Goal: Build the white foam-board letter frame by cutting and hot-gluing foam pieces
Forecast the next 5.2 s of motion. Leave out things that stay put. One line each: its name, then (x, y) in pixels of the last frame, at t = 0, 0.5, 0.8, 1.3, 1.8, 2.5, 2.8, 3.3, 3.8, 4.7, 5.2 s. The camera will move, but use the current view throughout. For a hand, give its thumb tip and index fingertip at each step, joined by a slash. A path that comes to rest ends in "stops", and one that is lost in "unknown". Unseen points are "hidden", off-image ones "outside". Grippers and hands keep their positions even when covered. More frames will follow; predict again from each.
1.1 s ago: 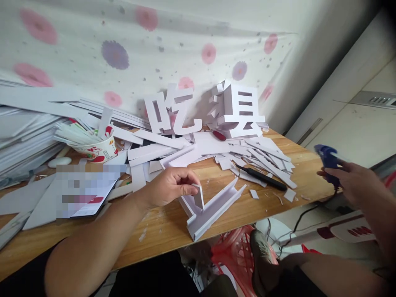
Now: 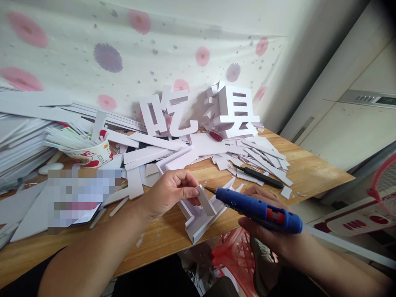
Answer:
blue hot glue gun: (257, 211) (260, 215) (256, 214) (259, 214) (261, 215) (268, 220) (277, 219) (279, 212) (277, 213) (249, 224) (246, 224)
small white foam strip: (206, 200) (205, 199) (204, 200) (202, 196) (200, 192) (198, 186) (200, 183) (202, 186) (200, 183) (203, 173) (203, 174)
left hand: (202, 193)/(196, 189) (201, 190)/(195, 187) (202, 192)/(196, 188) (200, 189)/(193, 186) (199, 185)/(191, 183) (194, 181)/(187, 179) (195, 183)/(189, 182) (197, 188)/(190, 188) (194, 184)/(187, 187) (194, 178)/(188, 184) (194, 180)/(188, 187)
right hand: (240, 216)/(244, 220) (243, 217)/(247, 221) (241, 218)/(245, 224) (244, 218)/(251, 228) (247, 221)/(253, 229) (251, 223)/(262, 236) (253, 218)/(255, 226) (253, 213)/(258, 219) (254, 213)/(260, 223) (241, 216)/(236, 217) (240, 215)/(241, 221)

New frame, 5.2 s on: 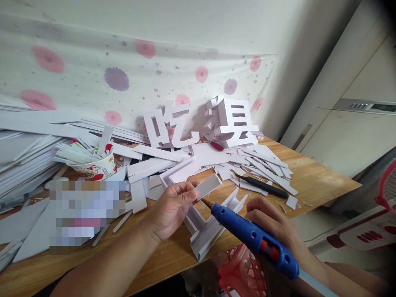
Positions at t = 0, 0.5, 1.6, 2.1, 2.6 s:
blue hot glue gun: (253, 238) (267, 234) (316, 164) (314, 174) (348, 180)
small white foam strip: (207, 186) (207, 186) hidden (202, 197) (215, 217)
right hand: (246, 229)/(248, 235) (255, 228)/(258, 234) (303, 169)/(308, 174) (318, 171)/(322, 171) (246, 193)/(243, 189)

